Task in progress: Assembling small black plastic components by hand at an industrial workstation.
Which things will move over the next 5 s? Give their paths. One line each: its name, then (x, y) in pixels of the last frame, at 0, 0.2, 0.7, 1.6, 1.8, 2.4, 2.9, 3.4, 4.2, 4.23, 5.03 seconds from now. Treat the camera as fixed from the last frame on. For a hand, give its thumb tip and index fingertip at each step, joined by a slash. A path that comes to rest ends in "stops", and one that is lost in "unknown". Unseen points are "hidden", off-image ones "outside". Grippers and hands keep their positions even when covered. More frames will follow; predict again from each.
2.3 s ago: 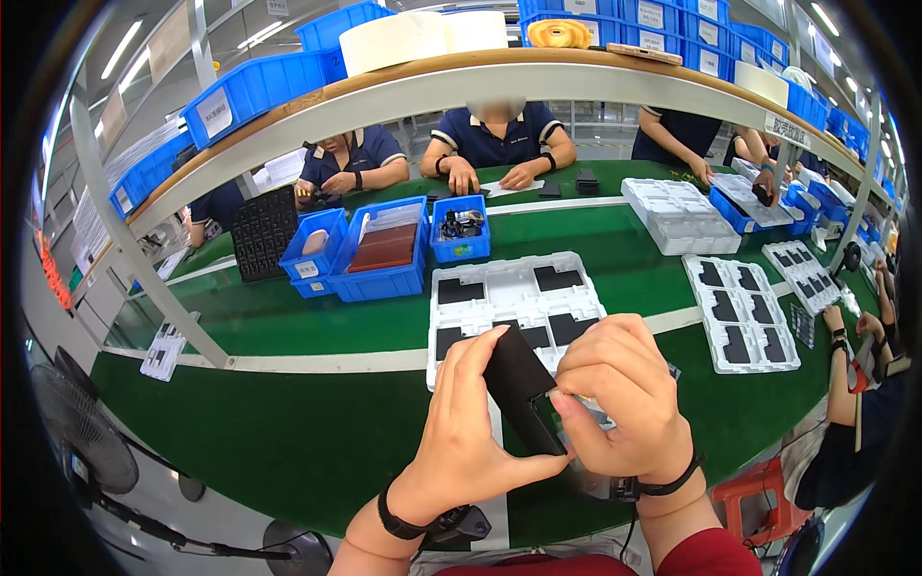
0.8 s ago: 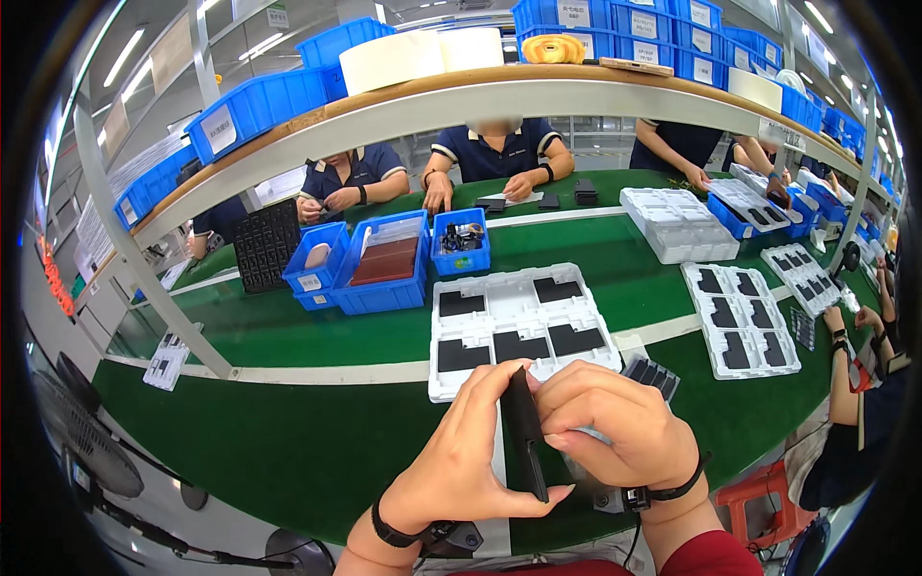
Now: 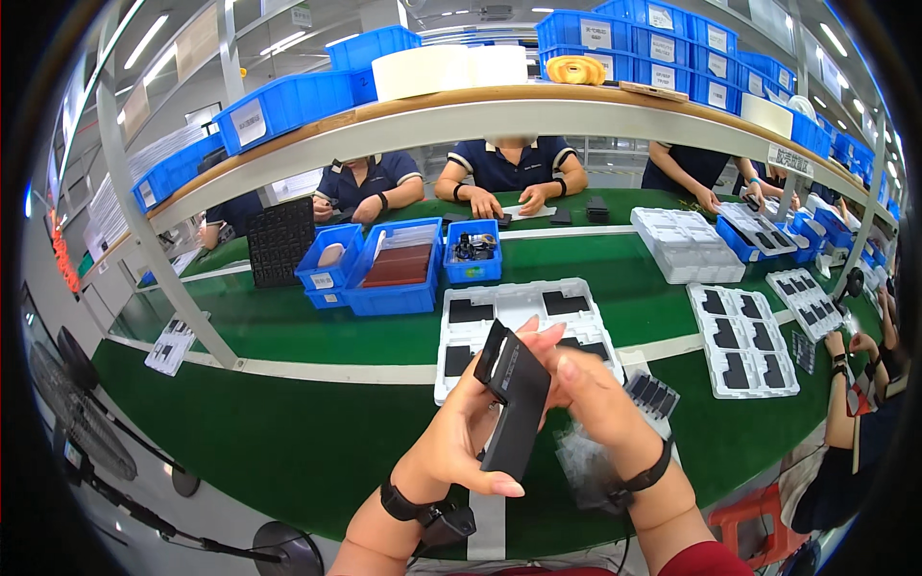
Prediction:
black L-shaped battery: (514, 400) (507, 392) (512, 399) (487, 413) (484, 422) (492, 437) (491, 421) (489, 411) (496, 372) (506, 351) (528, 305)
small black adhesive strip: hidden hidden hidden (459, 470) (459, 470) (459, 470) (459, 470) (459, 470) (459, 470) (459, 470) (491, 458)
left hand: (534, 495)/(530, 326) (519, 471)/(508, 317) (530, 453)/(509, 334) (462, 350)/(520, 342) (467, 369)/(526, 368) (479, 441)/(465, 314) (493, 423)/(467, 371) (486, 414)/(472, 364) (478, 376)/(491, 359) (474, 376)/(486, 361) (496, 476)/(499, 440)
right hand: (543, 364)/(524, 365) (534, 366)/(513, 376) (528, 394)/(528, 389) (518, 388)/(501, 376) (513, 410)/(510, 394) (511, 413)/(499, 411) (585, 393)/(517, 368) (539, 405)/(533, 382) (535, 354)/(535, 337) (541, 342)/(543, 328) (538, 296)/(542, 305)

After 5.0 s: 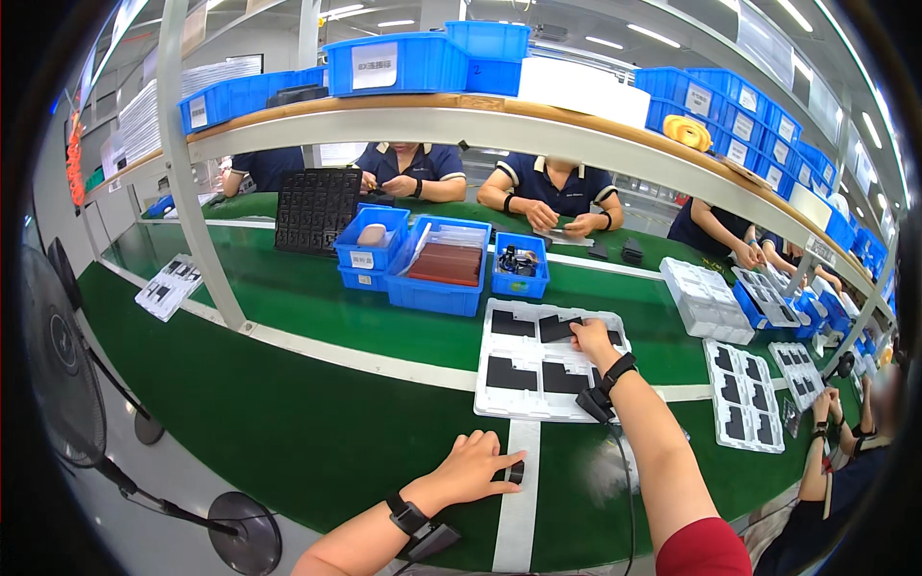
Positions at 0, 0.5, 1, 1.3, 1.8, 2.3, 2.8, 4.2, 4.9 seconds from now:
black L-shaped battery: (612, 337) (612, 337) (612, 337) (612, 337) (612, 337) (612, 337) (612, 337) (604, 330) (571, 420)
small black adhesive strip: (516, 472) (510, 452) (501, 445) (530, 461) (527, 471) (530, 481) (523, 479) stops
left hand: (515, 490)/(522, 455) (516, 468)/(515, 436) (514, 459)/(510, 424) (525, 483)/(523, 422) (515, 457)/(512, 461) (522, 469)/(518, 468) (517, 467)/(513, 466) (506, 463)/(497, 448) (535, 440)/(526, 404)
right hand: (568, 321)/(569, 331) (555, 344)/(561, 338) (527, 382)/(537, 384) (538, 451)/(545, 446) (537, 463)/(544, 457) (539, 469)/(543, 468) (618, 456)/(631, 449) (615, 349)/(613, 330) (597, 428)/(594, 425)

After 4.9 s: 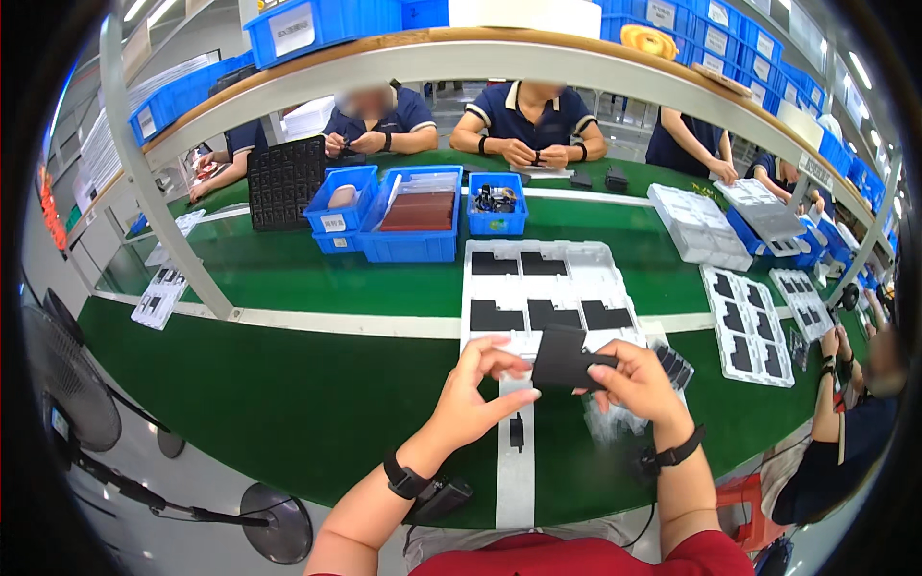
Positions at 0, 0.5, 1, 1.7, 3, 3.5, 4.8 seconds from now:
black L-shaped battery: (568, 361) (552, 408) (552, 405) (545, 403) (550, 418) (552, 414) (554, 398)
left hand: (530, 386)/(517, 347) (516, 383)/(532, 366) (506, 384)/(538, 387) (494, 376)/(522, 383) (541, 434)/(553, 392) (537, 427)/(552, 394) (530, 415)/(516, 338)
right hand: (597, 369)/(594, 365) (579, 402)/(566, 405) (578, 406)/(565, 413) (569, 411)/(556, 417) (580, 414)/(567, 420) (581, 410)/(567, 418) (603, 414)/(572, 411)

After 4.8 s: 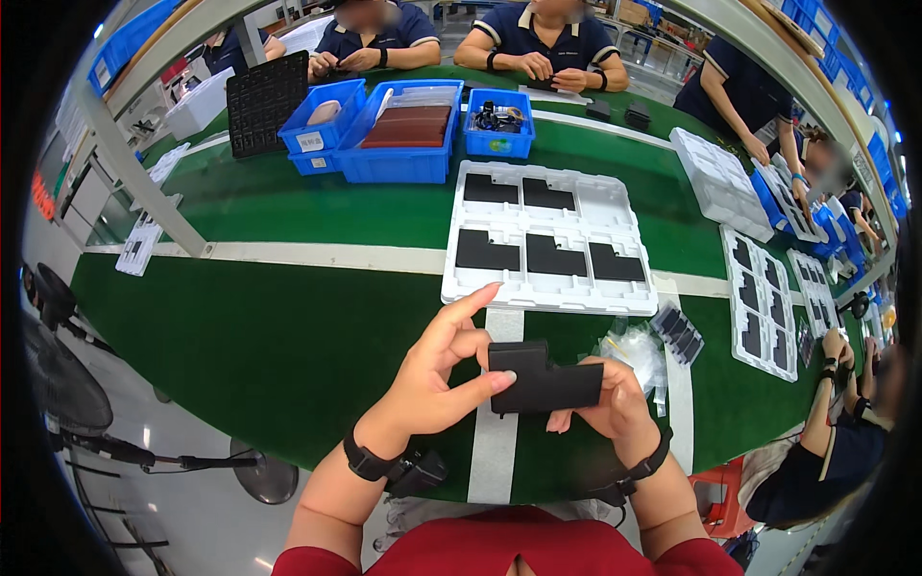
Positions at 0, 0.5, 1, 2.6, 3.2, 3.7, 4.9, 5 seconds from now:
black L-shaped battery: (539, 382) (555, 385) (533, 415) hidden (536, 416) (534, 413) (659, 379) (656, 378)
left hand: (510, 383)/(499, 288) (488, 396)/(494, 344) (488, 419)/(505, 375) (488, 423)/(505, 377) (487, 434)/(492, 394) (488, 425)/(483, 414) (639, 340)/(632, 346) (635, 351)/(621, 356)
right hand: (597, 390)/(561, 380) (585, 436)/(547, 370) (541, 459)/(528, 400) unknown

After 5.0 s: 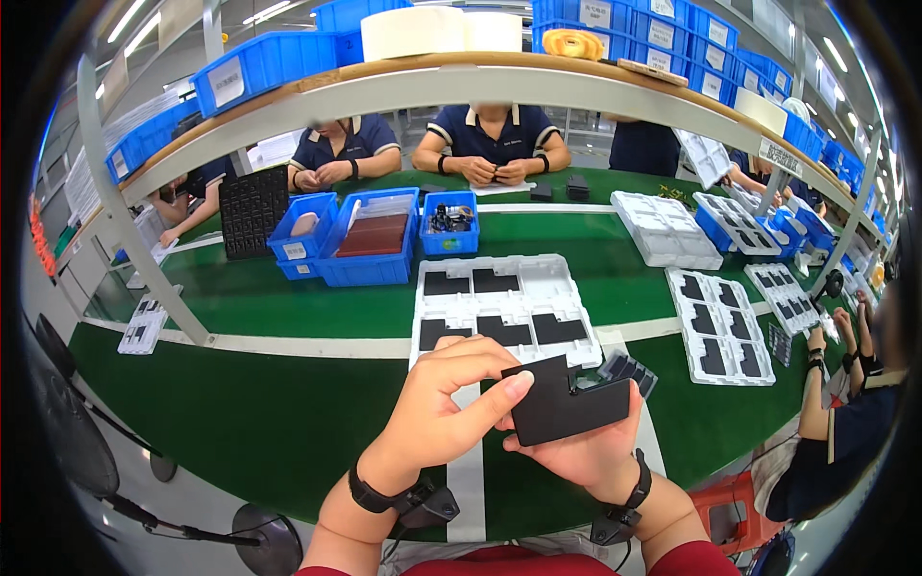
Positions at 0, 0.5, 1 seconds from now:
black L-shaped battery: (562, 405) (505, 409) (460, 344)
left hand: (524, 382)/(520, 389) (484, 392)/(461, 394) (438, 329)/(444, 307)
right hand: (640, 374)/(527, 375) (591, 392)/(493, 400) (512, 385)/(530, 405)

